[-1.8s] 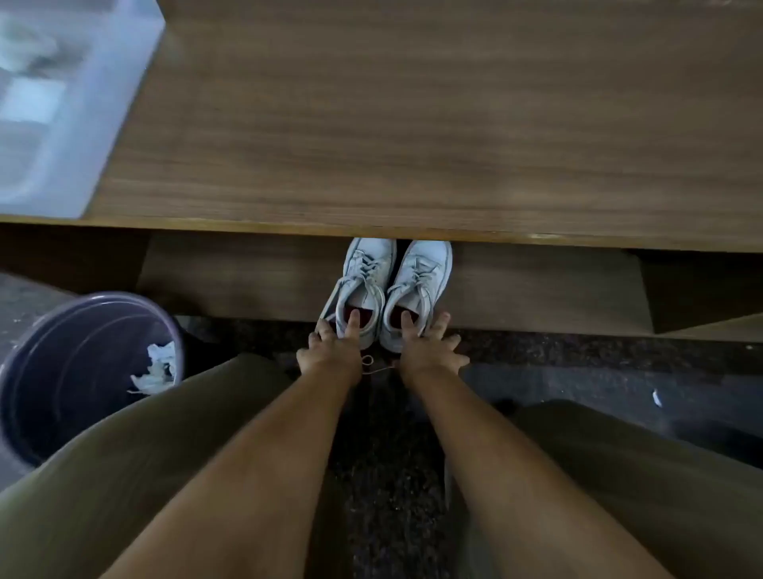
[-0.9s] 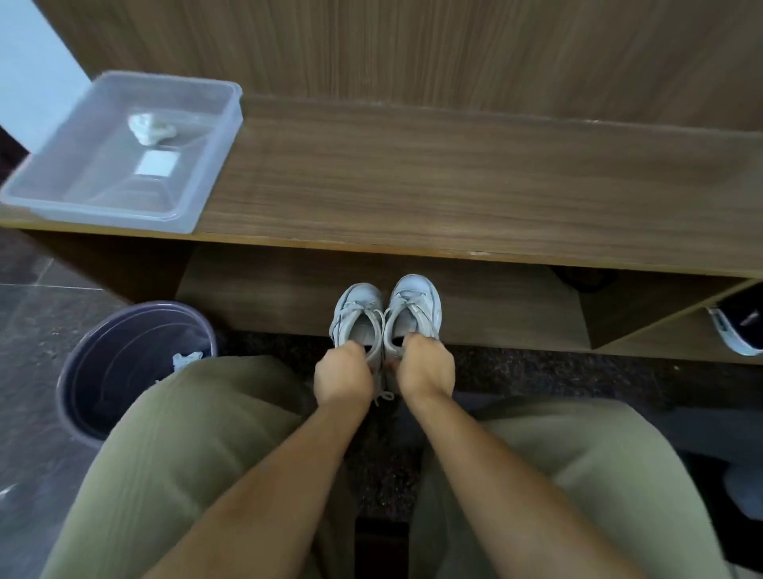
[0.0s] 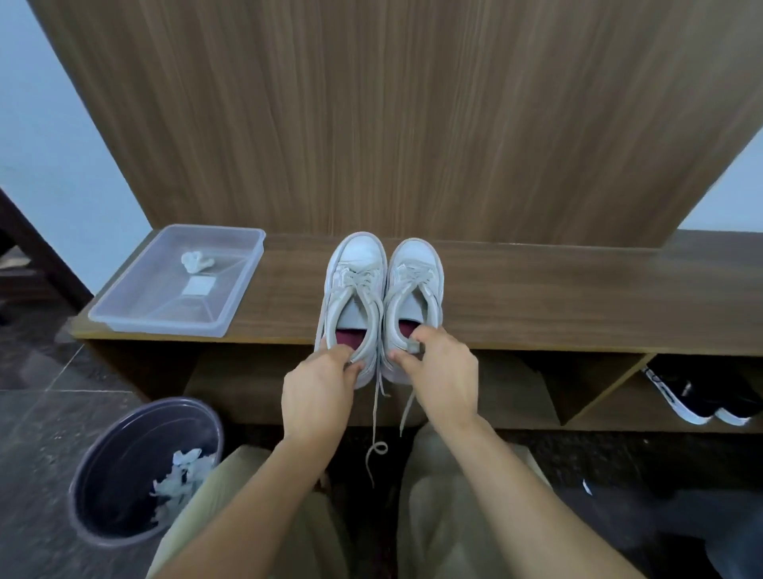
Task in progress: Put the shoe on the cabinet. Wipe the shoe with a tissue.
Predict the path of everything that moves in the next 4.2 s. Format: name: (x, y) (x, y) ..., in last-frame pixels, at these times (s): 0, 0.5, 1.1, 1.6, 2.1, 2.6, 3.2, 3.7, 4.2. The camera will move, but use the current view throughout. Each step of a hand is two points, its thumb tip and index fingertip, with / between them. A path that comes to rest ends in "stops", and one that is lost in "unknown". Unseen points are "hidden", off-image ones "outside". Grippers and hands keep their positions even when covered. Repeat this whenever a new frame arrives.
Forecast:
white sneaker with pink trim: (354, 303) (352, 256) (351, 265) (319, 259) stops
white sneaker with pink trim: (412, 303) (397, 259) (397, 268) (397, 244) (397, 244) (397, 244) (398, 272) (379, 263) (381, 256)
crumpled white tissue: (195, 260) (195, 260) (195, 260) (195, 260) (293, 263) (414, 266) (424, 283) (380, 284) hidden
left hand: (357, 357)/(346, 372) (355, 296)/(350, 301) (359, 293)/(352, 297) (255, 245)/(250, 233) (216, 247)/(218, 241) (429, 255)/(429, 237) (382, 268)/(400, 248) (391, 284)/(366, 257) (389, 281)/(368, 248)
right hand: (391, 348)/(411, 352) (382, 286)/(396, 286) (380, 293)/(393, 292) (366, 263)/(373, 224) (364, 268)/(370, 246) (422, 241)/(419, 222) (435, 264)/(435, 254) (389, 274)/(382, 262) (382, 269)/(373, 267)

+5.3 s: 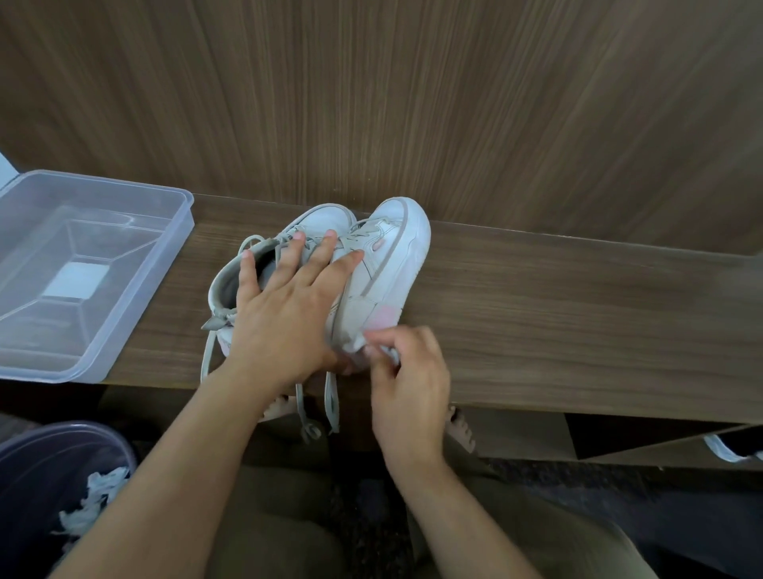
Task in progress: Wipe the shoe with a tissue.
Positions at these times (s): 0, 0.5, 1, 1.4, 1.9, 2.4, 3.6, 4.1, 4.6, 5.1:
white sneaker with pink trim: (374, 277) (372, 278) (366, 261) (365, 259) (363, 259) (360, 270) (364, 272) (366, 268) (364, 266) (370, 258)
crumpled white tissue: (379, 349) (391, 335) (313, 305) (325, 291) (313, 301) hidden (380, 270) (399, 221) (395, 236) (371, 291)
left hand: (368, 353)/(358, 237) (367, 346)/(355, 246) (291, 297)/(321, 258) (293, 294)/(314, 259) (289, 295)/(314, 263) (289, 294)/(314, 257) (342, 310)/(319, 248) (383, 334)/(332, 223) (381, 337)/(332, 226) (377, 328)/(334, 237)
right hand: (374, 337)/(369, 329) (385, 326)/(387, 323) (326, 295)/(321, 298) (343, 300)/(338, 307) (332, 309)/(326, 315) (359, 320)/(354, 325) (370, 271)/(366, 270) (398, 220)/(388, 221) (402, 226)/(396, 227) (371, 288)/(369, 290)

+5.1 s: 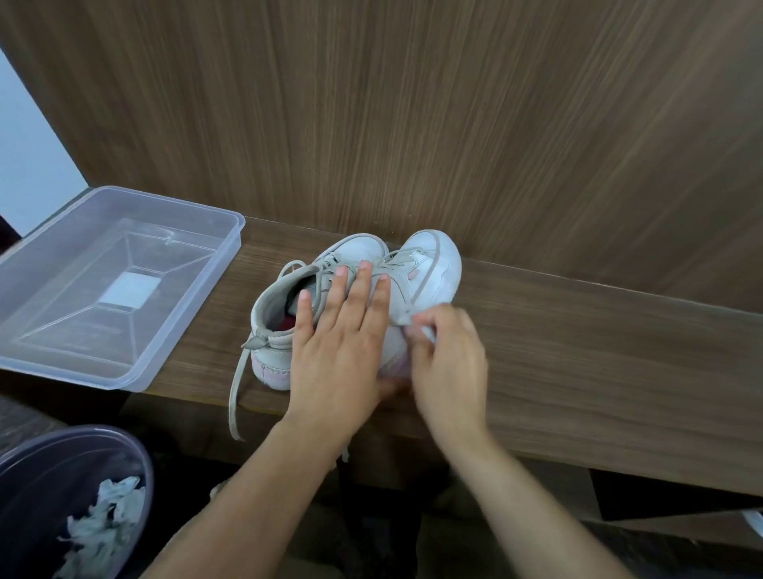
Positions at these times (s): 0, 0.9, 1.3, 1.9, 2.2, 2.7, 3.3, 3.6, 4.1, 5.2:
white sneaker with pink trim: (411, 293) (415, 302) (439, 295) (452, 358) (475, 361) (476, 362) (464, 317) (457, 315) (453, 310) (438, 304)
crumpled white tissue: (417, 327) (451, 309) (482, 345) (528, 356) (517, 379) (507, 371) (494, 360) (458, 370) (438, 361) (494, 352)
left hand: (417, 363)/(382, 271) (419, 387)/(386, 278) (448, 370)/(458, 305) (424, 373)/(443, 284) (463, 393)/(467, 314) (461, 389)/(467, 321) (492, 415)/(463, 291) (481, 424)/(437, 296) (466, 418)/(426, 299) (456, 432)/(425, 301)
right hand: (413, 323)/(411, 324) (444, 301)/(444, 306) (483, 337)/(484, 344) (511, 340)/(510, 343) (528, 382)/(522, 378) (552, 359)/(546, 354) (487, 363)/(482, 357) (456, 372)/(453, 369) (444, 362)/(441, 362) (491, 347)/(497, 345)

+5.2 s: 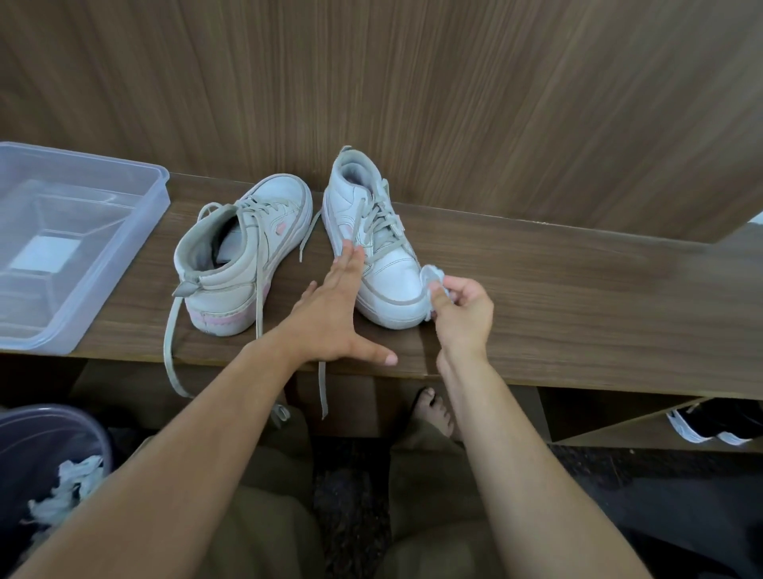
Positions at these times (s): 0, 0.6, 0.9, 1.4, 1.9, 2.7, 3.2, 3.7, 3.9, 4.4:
white sneaker with pink trim: (373, 242) (423, 258) (398, 256) (400, 258) (397, 258) (402, 258) (407, 260) (408, 281) (408, 299) (371, 321)
crumpled white tissue: (433, 286) (402, 316) (436, 271) (400, 239) (418, 250) (449, 263) (459, 251) (464, 283) (450, 272) (402, 274)
left hand: (396, 362)/(362, 242) (397, 321)/(367, 243) (398, 316)/(354, 240) (394, 326)/(387, 231) (389, 333)/(380, 242) (381, 324)/(368, 243) (389, 335)/(363, 236) (390, 352)/(375, 245) (415, 320)/(379, 255) (413, 284)/(385, 222)
right hand: (431, 283)/(435, 280) (393, 314)/(390, 304) (429, 272)/(424, 262) (414, 243)/(407, 235) (439, 249)/(434, 246) (437, 263)/(437, 259) (462, 250)/(458, 247) (459, 272)/(460, 265) (442, 275)/(437, 249) (408, 285)/(399, 260)

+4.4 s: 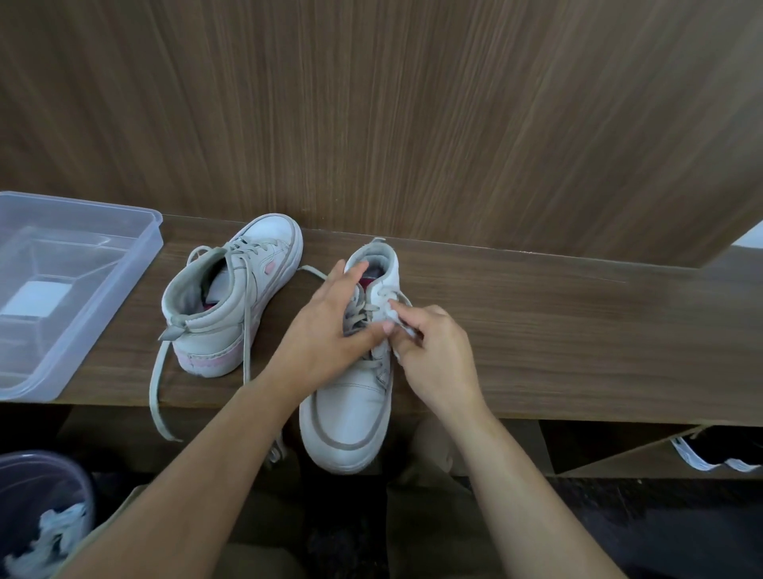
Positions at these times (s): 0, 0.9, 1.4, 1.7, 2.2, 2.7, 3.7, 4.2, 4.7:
white sneaker with pink trim: (230, 295) (230, 295) (230, 295) (230, 295) (230, 295) (230, 295) (230, 295) (237, 283) (300, 324)
white sneaker with pink trim: (358, 358) (375, 281) (357, 293) (351, 307) (361, 304) (358, 306) (421, 309) (424, 299) (424, 299)
crumpled white tissue: (389, 310) (493, 297) (365, 320) (385, 318) (423, 316) (413, 307) (462, 306) (336, 314) (340, 312)
left hand: (398, 321)/(370, 260) (440, 305)/(438, 300) (394, 386)/(371, 281) (389, 388)/(352, 294) (394, 384)/(364, 287) (385, 389)/(361, 291) (423, 354)/(400, 284) (262, 299)/(207, 241) (271, 318)/(257, 262)
right hand: (394, 321)/(385, 296) (489, 294)/(500, 284) (373, 326)/(364, 309) (391, 333)/(381, 322) (433, 323)/(427, 321) (412, 306)/(405, 308) (466, 310)/(462, 298) (355, 319)/(347, 314) (342, 314)/(333, 294)

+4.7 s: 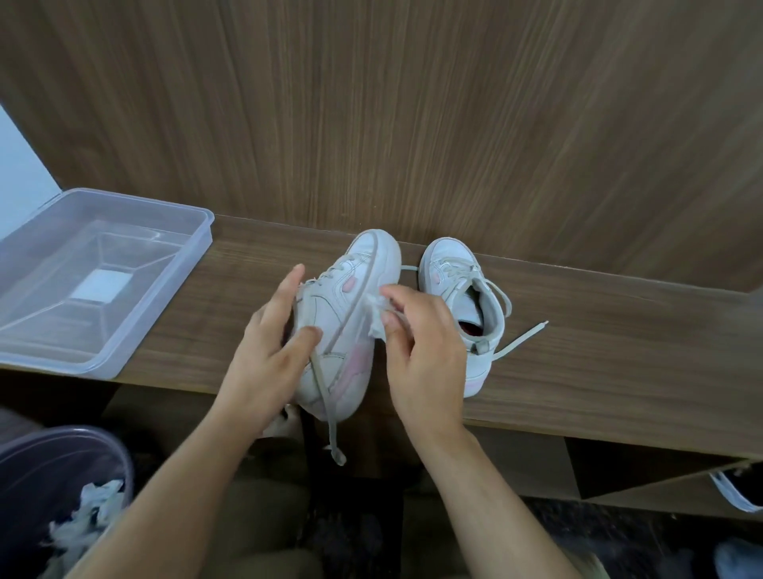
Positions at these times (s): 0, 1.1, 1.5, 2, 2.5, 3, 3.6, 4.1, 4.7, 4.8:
white sneaker with pink trim: (343, 322) (329, 308) (334, 302) (333, 305) (326, 302) (344, 302) (338, 294) (336, 296) (328, 294) (329, 294)
crumpled white tissue: (380, 314) (352, 289) (328, 359) (340, 364) (328, 333) (347, 225) (358, 298) (364, 216) (331, 342) (344, 329)
left hand: (315, 315)/(305, 261) (346, 396)/(315, 280) (346, 382)/(322, 270) (345, 384)/(322, 270) (332, 379)/(301, 261) (336, 357)/(318, 259) (329, 356)/(310, 263) (323, 353)/(305, 256) (316, 354)/(299, 261) (317, 352)/(302, 260)
right hand: (382, 315)/(375, 296) (346, 284)/(345, 281) (333, 359)/(340, 365) (362, 367)/(353, 361) (324, 324)/(316, 325) (361, 219)/(355, 220) (351, 277)/(347, 277) (379, 218)/(376, 219) (344, 345)/(337, 344) (353, 337)/(345, 332)

